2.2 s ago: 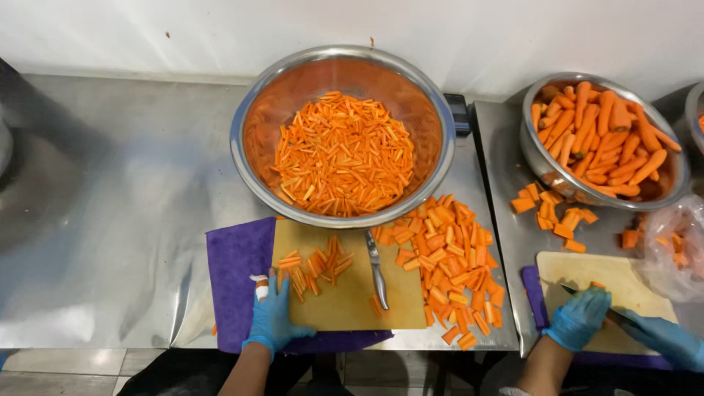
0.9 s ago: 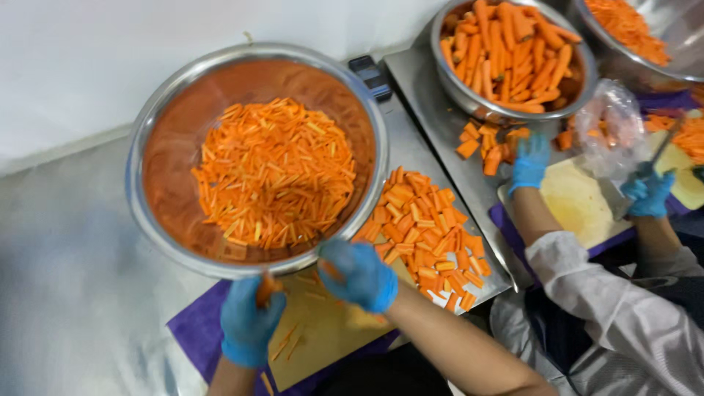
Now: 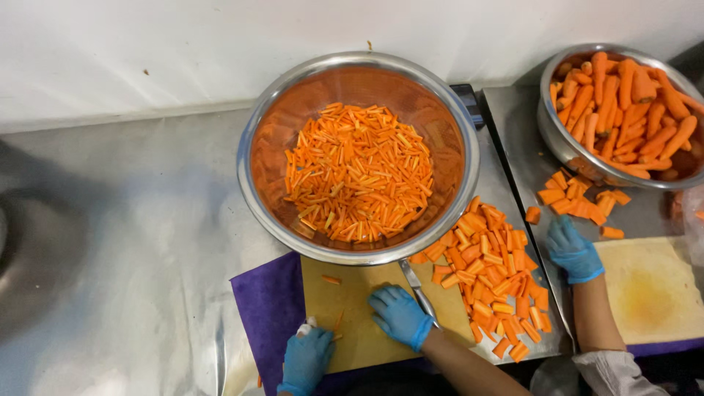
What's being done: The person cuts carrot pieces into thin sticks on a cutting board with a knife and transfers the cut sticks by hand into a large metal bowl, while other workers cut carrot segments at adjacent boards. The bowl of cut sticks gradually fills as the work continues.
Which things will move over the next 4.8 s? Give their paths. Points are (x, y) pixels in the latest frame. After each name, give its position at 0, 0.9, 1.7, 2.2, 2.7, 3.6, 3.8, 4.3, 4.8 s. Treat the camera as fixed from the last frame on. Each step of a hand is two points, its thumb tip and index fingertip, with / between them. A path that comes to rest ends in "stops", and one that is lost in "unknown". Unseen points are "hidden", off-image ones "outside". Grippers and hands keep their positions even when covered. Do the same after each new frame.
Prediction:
few thin carrot sticks: (336, 328) (336, 328) (338, 341) (347, 331) (344, 297) (314, 300) (307, 301) (266, 287) hidden
left hand: (332, 342)/(330, 335) (304, 355)/(306, 338) (329, 344)/(325, 336) (337, 332)/(336, 330) (340, 286)/(340, 285) (359, 284)/(354, 275) (328, 296)/(325, 286) (278, 283)/(264, 273) (337, 315)/(333, 301)
right hand: (369, 318)/(364, 298) (376, 272)/(379, 259) (357, 342)/(351, 338) (402, 330)/(411, 290) (385, 346)/(383, 341) (399, 346)/(396, 339) (396, 330)/(397, 325) (371, 285)/(367, 271) (392, 340)/(372, 325)

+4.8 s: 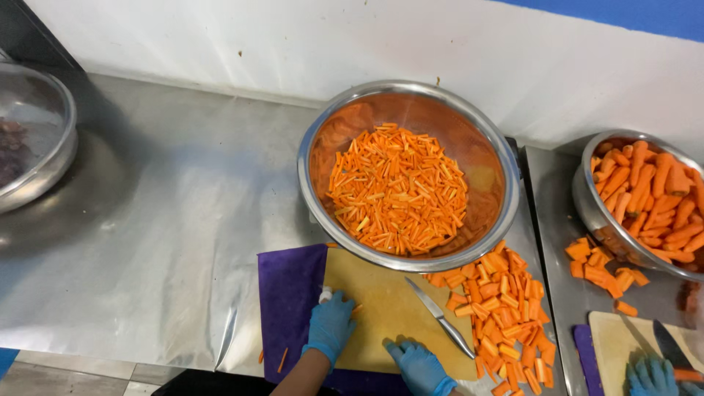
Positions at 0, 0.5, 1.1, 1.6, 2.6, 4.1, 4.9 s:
steel kitchen knife: (440, 317) (440, 317) (440, 317) (440, 317) (440, 317) (430, 325) (437, 349)
left hand: (352, 319)/(351, 305) (335, 320)/(340, 316) (339, 315)/(344, 307) (404, 266)/(398, 235) (318, 272)/(309, 254) (372, 304)/(357, 287) (447, 333)/(425, 312)
right hand: (398, 355)/(382, 337) (411, 336)/(412, 327) (437, 349)/(450, 311) (434, 358)/(448, 328) (379, 286)/(385, 268) (428, 347)/(434, 327) (476, 379)/(469, 376)

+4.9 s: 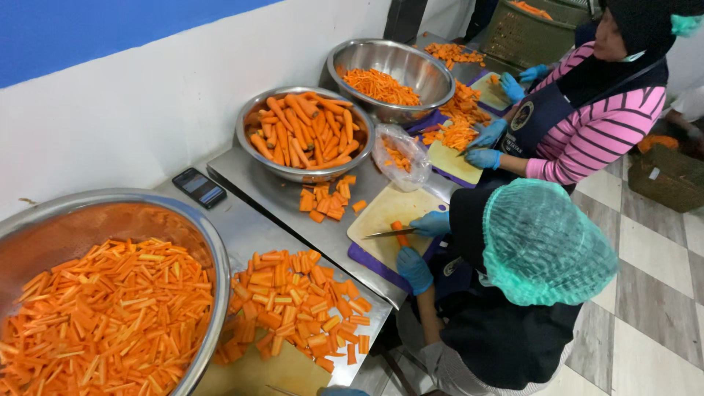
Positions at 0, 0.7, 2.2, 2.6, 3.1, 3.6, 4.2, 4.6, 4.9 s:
steel kitchen knife: outside outside outside outside outside outside outside (310, 393) outside
left hand: (275, 376)/(249, 380) outside outside outside outside outside outside outside outside
right hand: (313, 386)/(311, 388) outside outside outside outside outside outside outside outside

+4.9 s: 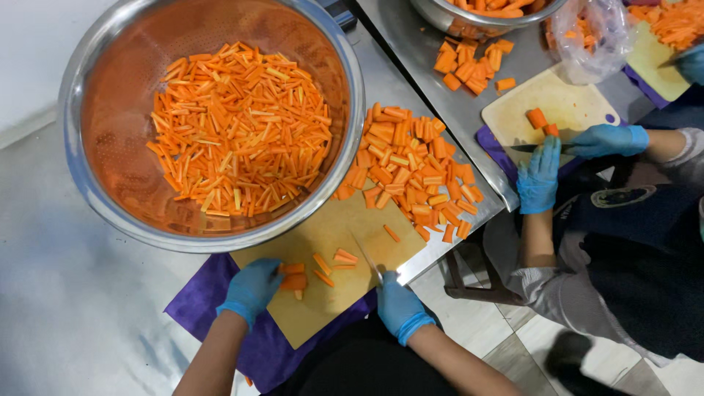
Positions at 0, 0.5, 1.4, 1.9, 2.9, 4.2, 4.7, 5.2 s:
steel kitchen knife: (372, 264) (381, 264) (377, 262) (378, 261) (381, 246) (381, 263) (384, 255) (376, 258)
handful of flat carrot pieces: (293, 277) (293, 277) (295, 278) (307, 264) hidden hidden hidden hidden
flat carrot piece: hidden hidden hidden (303, 260) (374, 247) hidden hidden hidden
flat carrot piece: hidden hidden hidden hidden hidden (271, 267) (357, 254) (370, 250)
left hand: (283, 273)/(281, 263) (272, 265)/(265, 257) (293, 288)/(290, 263) (308, 260)/(301, 246) (374, 248)/(365, 250) (278, 271)/(265, 270) (358, 251)/(353, 251) (375, 250)/(371, 262)

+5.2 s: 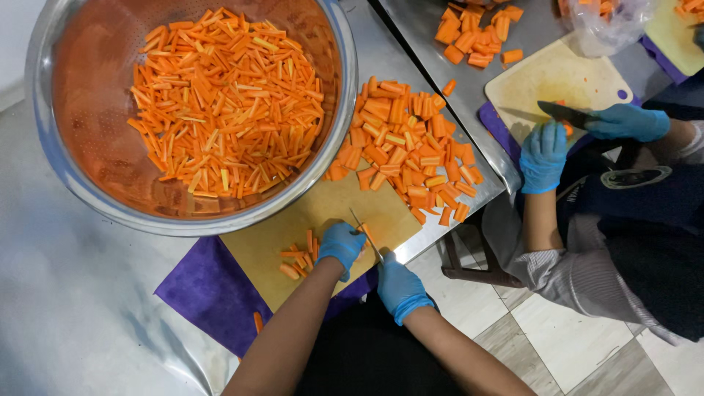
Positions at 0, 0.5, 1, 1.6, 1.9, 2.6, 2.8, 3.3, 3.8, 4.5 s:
steel kitchen knife: (371, 240) (370, 244) (396, 235) (380, 233) (367, 237) (368, 226) (389, 171) (386, 190) (403, 254) (385, 260)
handful of flat carrot pieces: hidden hidden hidden hidden hidden hidden hidden (355, 175) (371, 193) (364, 219)
left hand: (369, 232)/(365, 244) (350, 230)/(345, 229) (286, 277)/(289, 266) (365, 234)/(361, 239) (332, 245)/(327, 240) (334, 271)/(338, 258) (363, 255)/(364, 253) (361, 199)/(341, 153) (372, 216)/(371, 199) (349, 247)/(339, 227)
right hand: (380, 265)/(385, 253) (380, 266)/(387, 259) (392, 260)/(404, 253) (381, 262)/(390, 245) (372, 266)/(380, 246) (373, 250)/(381, 242) (386, 191)/(400, 171) (375, 215)/(386, 189) (406, 281)/(413, 262) (396, 286)/(401, 277)

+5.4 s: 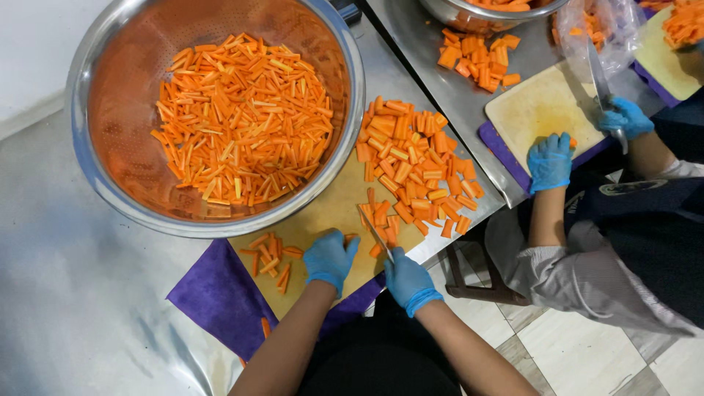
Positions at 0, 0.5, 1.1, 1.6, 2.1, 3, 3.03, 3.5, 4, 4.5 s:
steel kitchen knife: (378, 236) (371, 250) (366, 249) (366, 251) (361, 252) (358, 247) (358, 247) (405, 249) (402, 233) (365, 259)
left hand: (356, 241)/(342, 244) (368, 242)/(354, 247) (362, 241)/(352, 250) (361, 241)/(357, 251) (359, 244)/(355, 255) (354, 243)/(350, 253) (354, 239)/(349, 246) (334, 247)/(333, 246) (369, 250)/(369, 245) (343, 240)/(332, 242)
right hand: (384, 262)/(394, 256) (374, 278)/(383, 269) (378, 273)/(382, 266) (381, 278)/(385, 272) (377, 277)/(381, 273) (373, 274)/(376, 269) (373, 274)/(376, 269) (412, 279)/(422, 272) (405, 263)/(414, 256) (376, 286)/(384, 282)

